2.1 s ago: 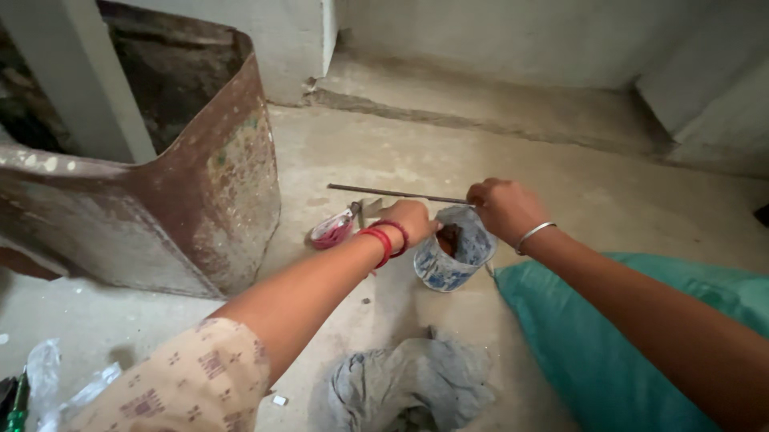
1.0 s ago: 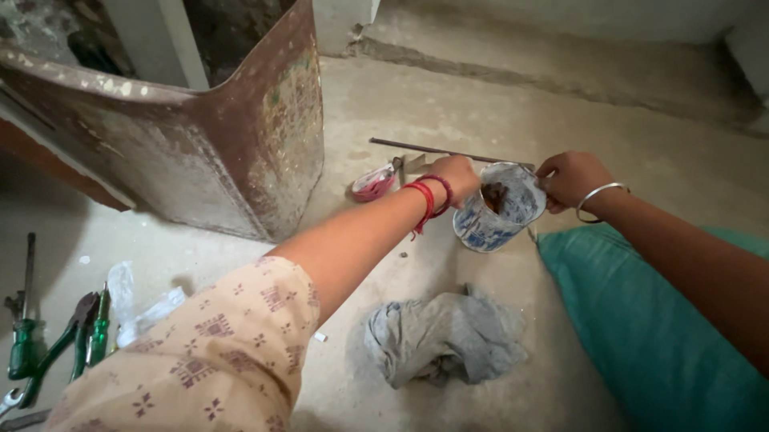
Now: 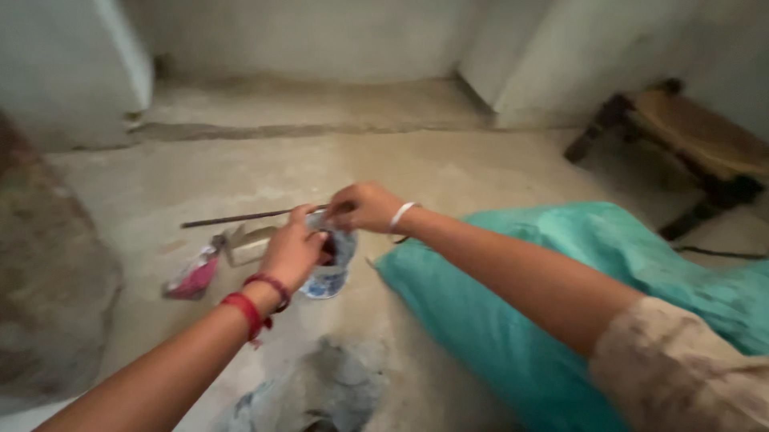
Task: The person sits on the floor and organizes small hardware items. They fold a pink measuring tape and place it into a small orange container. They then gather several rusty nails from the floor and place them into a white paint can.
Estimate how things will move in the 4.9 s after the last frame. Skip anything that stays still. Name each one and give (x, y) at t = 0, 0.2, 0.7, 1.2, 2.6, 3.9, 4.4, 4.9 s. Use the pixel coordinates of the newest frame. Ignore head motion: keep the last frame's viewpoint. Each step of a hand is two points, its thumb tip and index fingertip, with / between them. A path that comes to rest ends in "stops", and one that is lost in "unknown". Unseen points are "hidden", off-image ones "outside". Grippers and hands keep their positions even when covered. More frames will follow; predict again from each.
left hand: (322, 234)/(314, 210) (323, 232)/(323, 214) (320, 252)/(328, 256) (318, 260)/(323, 264) (325, 251)/(326, 246) (240, 338)/(246, 330) (279, 261)/(282, 262) (246, 324)/(250, 321)
right hand: (335, 225)/(329, 217) (335, 228)/(322, 228) (374, 246)/(362, 244) (371, 230)/(360, 230) (360, 218)/(355, 220) (256, 326)/(236, 318) (311, 218)/(309, 216) (330, 236)/(331, 232)

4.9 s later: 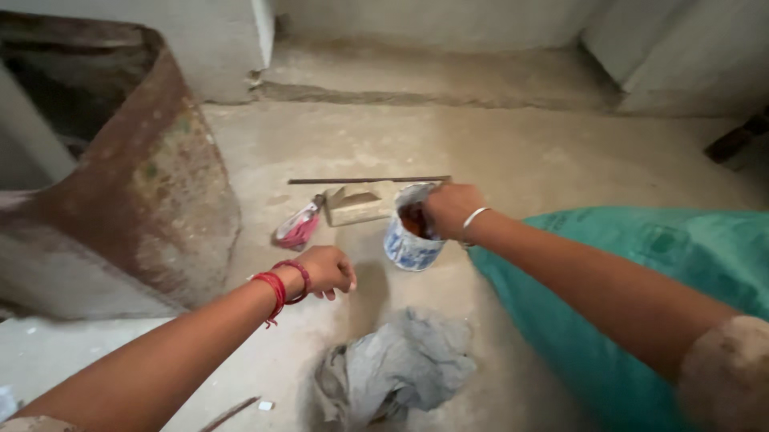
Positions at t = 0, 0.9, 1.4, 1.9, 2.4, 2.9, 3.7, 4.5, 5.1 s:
pink measuring tape bundle: (298, 227) (298, 227) (298, 227) (298, 227) (307, 221) (315, 215) (360, 163) (312, 210) (306, 210)
left hand: (348, 288)/(350, 286) (303, 342)/(305, 341) (407, 186)/(408, 185) (423, 194)/(419, 199) (323, 180)/(319, 171) (323, 216)/(300, 216) (362, 178)/(350, 177) (312, 228)/(304, 224) (313, 226)/(300, 222)
right hand: (439, 220)/(439, 216) (353, 241)/(352, 239) (410, 172)/(404, 188) (413, 213)/(417, 205) (389, 172)/(386, 171) (351, 190)/(345, 188) (385, 157)/(378, 152) (360, 191)/(354, 178) (351, 194)/(341, 187)

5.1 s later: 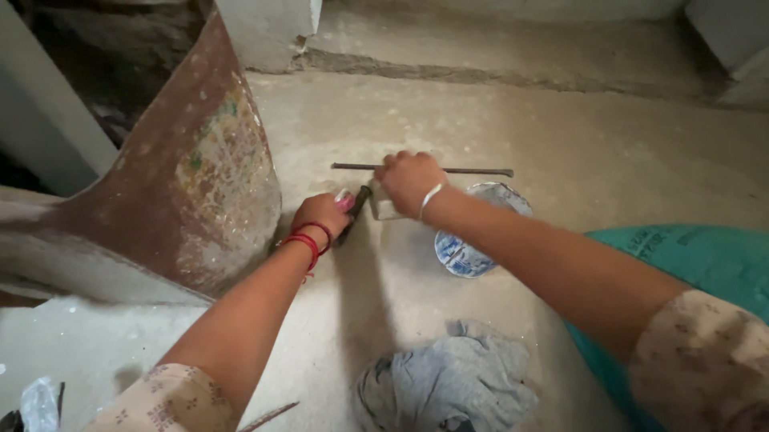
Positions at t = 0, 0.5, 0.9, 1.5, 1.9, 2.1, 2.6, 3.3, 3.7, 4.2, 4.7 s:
pink measuring tape bundle: (344, 202) (353, 214) (353, 211) (458, 163) (457, 228) (457, 219) (459, 212) (476, 172) (484, 211) (480, 228) hidden
flat dark metal bar: (356, 210) (356, 210) (359, 224) (508, 207) (486, 229) (485, 232) (488, 230) (496, 236) stops
left hand: (350, 219)/(336, 213) (353, 229)/(341, 225) (358, 232)/(353, 235) (464, 184)/(464, 186) (468, 204)/(473, 212) (469, 202)/(469, 213) (472, 202)/(468, 214) (475, 181)/(476, 192) (497, 195)/(472, 205) (461, 223)/(458, 212) (452, 220)/(453, 214)
right hand: (396, 191)/(386, 182) (391, 210)/(375, 192) (369, 202)/(351, 191) (518, 174)/(508, 166) (492, 211)/(495, 209) (496, 220)/(494, 220) (511, 222)/(507, 218) (511, 184)/(489, 158) (508, 191)/(501, 187) (486, 219)/(475, 215) (465, 231)/(471, 229)

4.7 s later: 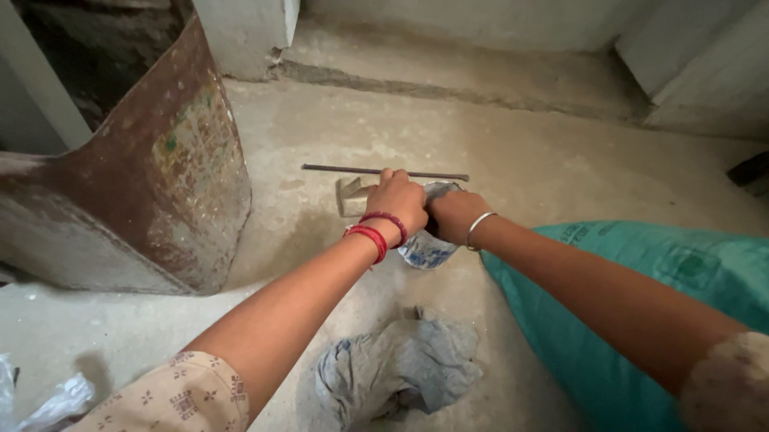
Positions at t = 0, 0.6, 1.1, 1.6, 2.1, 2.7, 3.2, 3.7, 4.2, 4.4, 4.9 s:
white and blue paint can: (430, 238) (430, 238) (435, 224) (479, 205) (522, 174) (500, 174) stops
left hand: (416, 212)/(418, 208) (413, 198)/(405, 177) (419, 219)/(407, 193) (433, 205)/(430, 210) (412, 236)/(428, 221) (418, 311)/(435, 278) (419, 275)/(434, 244) (393, 180)/(382, 158) (302, 274)/(291, 246) (259, 328)/(261, 282) (211, 396)/(219, 391)
right hand: (429, 224)/(435, 223) (459, 188)/(457, 181) (468, 211)/(460, 208) (522, 196)/(512, 196) (560, 178)/(549, 183) (530, 153)/(545, 146) (475, 156)/(479, 144) (389, 145)/(392, 135) (303, 286)/(306, 277) (257, 354)/(265, 338) (248, 396)/(243, 392)

